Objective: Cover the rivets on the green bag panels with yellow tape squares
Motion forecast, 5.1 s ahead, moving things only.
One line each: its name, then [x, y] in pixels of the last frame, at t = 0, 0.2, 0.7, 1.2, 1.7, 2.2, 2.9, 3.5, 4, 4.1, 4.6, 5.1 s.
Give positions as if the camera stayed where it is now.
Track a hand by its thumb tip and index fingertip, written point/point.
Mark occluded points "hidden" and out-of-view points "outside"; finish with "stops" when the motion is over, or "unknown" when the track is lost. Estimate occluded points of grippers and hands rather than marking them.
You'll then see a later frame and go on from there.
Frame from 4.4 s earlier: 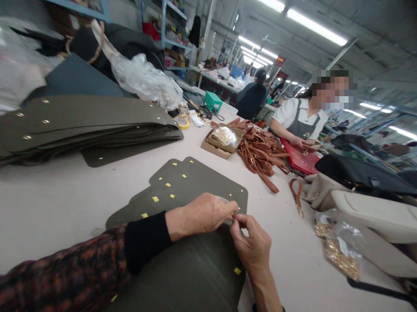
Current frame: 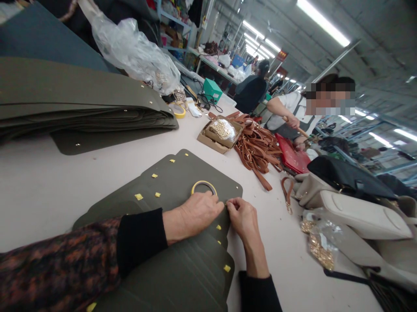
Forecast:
yellow tape roll: [204, 191] [204, 191] [206, 191] [215, 192] [214, 198] [206, 191] [207, 194] [211, 193] [215, 192] [215, 192] [208, 191] [204, 187]
yellow tape square: [227, 205] [220, 220] stops
yellow tape square: hidden hidden hidden hidden [227, 205] [234, 211] stops
yellow tape square: hidden hidden hidden hidden hidden hidden hidden hidden hidden hidden [225, 203] [239, 198]
left hand: [214, 209]/[214, 213] [213, 209]/[214, 213] [217, 206]/[220, 206] [229, 209]/[238, 197] [225, 205]/[224, 206] [214, 208]/[216, 211] [213, 211]/[216, 214] [214, 207]/[219, 210] [226, 207]/[236, 194] [227, 209]/[235, 195] [222, 204]/[222, 205] [213, 201]/[214, 204]
right hand: [230, 202]/[226, 204] [234, 203]/[234, 199] [226, 206]/[224, 212] [232, 208]/[227, 202] [232, 208]/[228, 207] [238, 209]/[237, 214] [239, 208]/[239, 205] [234, 209]/[231, 217] [234, 207]/[230, 200] [232, 206]/[226, 203] [228, 206]/[226, 206] [242, 196]/[242, 202]

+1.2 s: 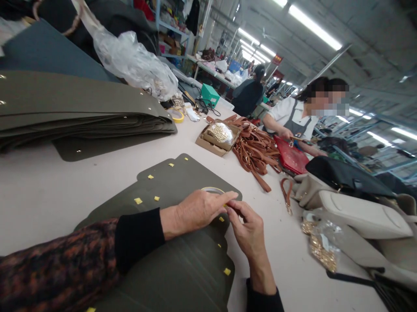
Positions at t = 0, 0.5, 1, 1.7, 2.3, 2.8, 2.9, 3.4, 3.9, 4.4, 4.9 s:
yellow tape roll: [213, 194] [212, 200] [205, 194] [205, 197] [209, 195] [213, 194] [213, 194] [207, 193] [203, 190] stops
yellow tape square: hidden [226, 207] [233, 213] stops
yellow tape square: hidden hidden hidden hidden hidden hidden hidden [223, 205] [238, 200] [235, 198] hidden
left hand: [227, 211]/[236, 199] [223, 207]/[223, 208] [213, 210]/[215, 213] [212, 213]/[215, 216] [213, 209]/[218, 212] [225, 209]/[234, 196] [225, 211]/[233, 197] [220, 206]/[220, 207] [212, 203]/[213, 206] stops
right hand: [231, 210]/[226, 204] [231, 210]/[227, 209] [236, 211]/[236, 216] [238, 210]/[238, 207] [233, 211]/[230, 219] [232, 209]/[228, 202] [230, 208]/[225, 205] [226, 208]/[225, 208] [241, 198]/[241, 204] [236, 194]/[235, 196] [238, 199]/[234, 200]

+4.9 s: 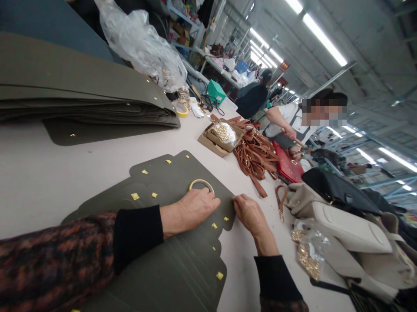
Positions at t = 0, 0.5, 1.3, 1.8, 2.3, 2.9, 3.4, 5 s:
yellow tape roll: [201, 189] [202, 189] [202, 190] [192, 177] [132, 172] [27, 163] stops
left hand: [210, 204]/[210, 208] [210, 204]/[211, 208] [210, 205]/[212, 207] [197, 193]/[200, 195] unknown
right hand: [236, 202]/[231, 202] [233, 199]/[231, 200] [230, 220]/[225, 216] [222, 280]/[218, 286] [222, 272]/[219, 279] outside outside outside

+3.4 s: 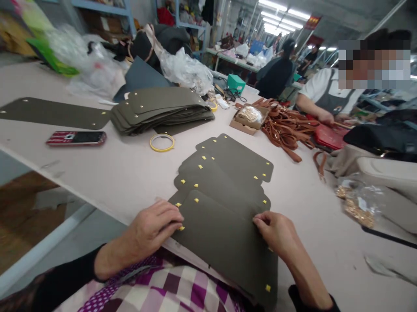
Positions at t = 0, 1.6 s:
left hand: [178, 221]/[183, 221] [180, 196]/[183, 187]
right hand: [256, 219]/[254, 225] [266, 246]/[267, 253]

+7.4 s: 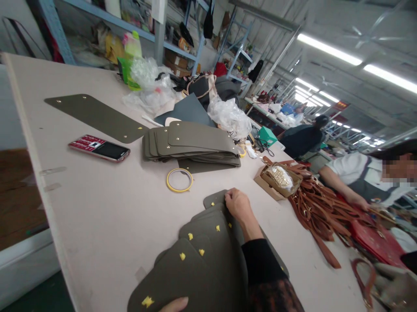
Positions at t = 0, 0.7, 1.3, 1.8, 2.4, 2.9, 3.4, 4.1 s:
bunch of green bag panels with taped rivets: [208, 264] [201, 264] [214, 244] [209, 293] outside outside [235, 293] [240, 280]
right hand: [228, 196]/[226, 197] [213, 202]/[216, 208] [248, 210]/[256, 213] [244, 230]/[248, 235] outside/[221, 293] outside outside/[271, 289] outside

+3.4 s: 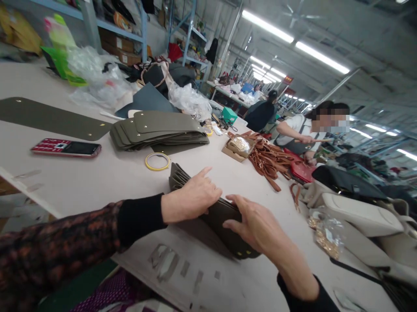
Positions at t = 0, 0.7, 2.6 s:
bunch of green bag panels with taped rivets: [212, 215] [215, 208] [204, 208]
left hand: [210, 209]/[217, 195] [206, 206]/[223, 192] [201, 210]/[221, 197]
right hand: [229, 220]/[227, 199] [267, 258]/[263, 247] [230, 239]/[257, 220]

